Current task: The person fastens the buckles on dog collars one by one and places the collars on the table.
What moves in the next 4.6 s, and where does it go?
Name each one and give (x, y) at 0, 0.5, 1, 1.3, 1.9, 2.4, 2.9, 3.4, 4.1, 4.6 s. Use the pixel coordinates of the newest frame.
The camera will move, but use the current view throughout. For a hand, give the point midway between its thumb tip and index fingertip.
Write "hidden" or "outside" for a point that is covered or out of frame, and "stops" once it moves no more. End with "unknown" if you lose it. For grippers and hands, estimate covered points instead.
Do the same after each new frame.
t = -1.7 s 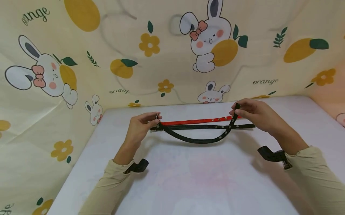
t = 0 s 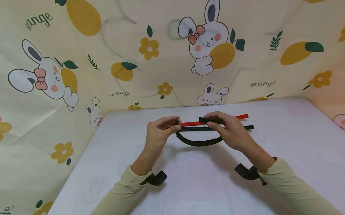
black dog collar: (201, 143) (200, 147) (199, 148) (199, 149) (197, 151) (197, 142) (197, 144) (196, 141) (194, 146) (195, 147)
left hand: (183, 122) (188, 127) (192, 130) (192, 130) (188, 127) (186, 125) (190, 129) (185, 125) (188, 129) (188, 126)
right hand: (208, 121) (202, 127) (198, 132) (197, 134) (199, 131) (202, 127) (200, 131) (203, 126) stops

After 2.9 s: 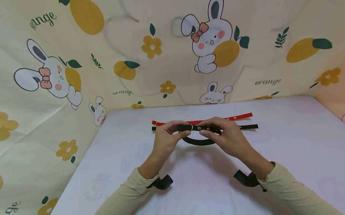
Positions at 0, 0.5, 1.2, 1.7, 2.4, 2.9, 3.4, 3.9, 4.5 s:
black dog collar: (200, 143) (198, 140) (197, 145) (197, 146) (196, 152) (196, 153) (196, 152) (198, 154) (199, 156)

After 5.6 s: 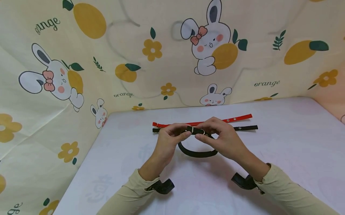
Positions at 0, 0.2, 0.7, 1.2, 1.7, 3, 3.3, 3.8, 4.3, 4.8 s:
left hand: (193, 129) (192, 128) (186, 123) (190, 125) (186, 122) (185, 121) (185, 120) (194, 126) stops
right hand: (199, 133) (200, 133) (201, 132) (201, 132) (202, 132) (201, 134) (202, 131) (204, 126) stops

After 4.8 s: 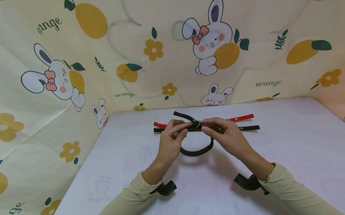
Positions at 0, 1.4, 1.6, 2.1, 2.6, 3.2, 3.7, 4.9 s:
black dog collar: (196, 153) (193, 149) (193, 148) (193, 146) (195, 145) (194, 143) (191, 140) (192, 148)
left hand: (194, 127) (179, 118) (179, 118) (183, 119) (187, 123) (188, 122) (189, 125) (189, 125)
right hand: (204, 127) (204, 126) (205, 125) (206, 125) (208, 123) (207, 123) (194, 118) (194, 124)

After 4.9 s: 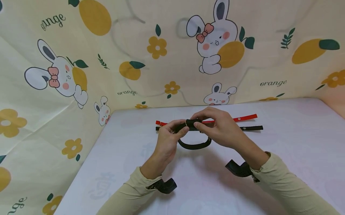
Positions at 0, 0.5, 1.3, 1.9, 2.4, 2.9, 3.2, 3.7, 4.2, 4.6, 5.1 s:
black dog collar: (195, 147) (194, 147) (193, 145) (194, 143) (192, 142) (190, 139) stops
left hand: (191, 124) (191, 123) (189, 120) (186, 119) (181, 117) (177, 112) stops
right hand: (197, 123) (197, 123) (196, 122) (198, 120) (199, 119) (205, 118) (205, 118) (205, 119) (206, 120) (205, 117) (205, 113)

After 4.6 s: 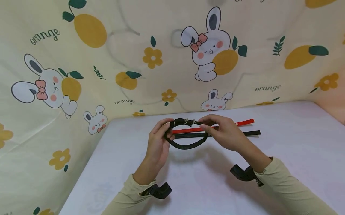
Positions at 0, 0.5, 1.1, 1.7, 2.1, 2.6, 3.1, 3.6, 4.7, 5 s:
black dog collar: (187, 147) (188, 147) (186, 146) (187, 146) (183, 148) (177, 152) (173, 159) (174, 164) stops
left hand: (174, 121) (176, 121) (171, 120) (175, 127) (171, 130) (166, 137) (163, 146) (164, 150) (160, 146) (157, 134)
right hand: (202, 125) (202, 121) (203, 125) (204, 125) (199, 131) (191, 137) (186, 146) (188, 150) (203, 142) (226, 132)

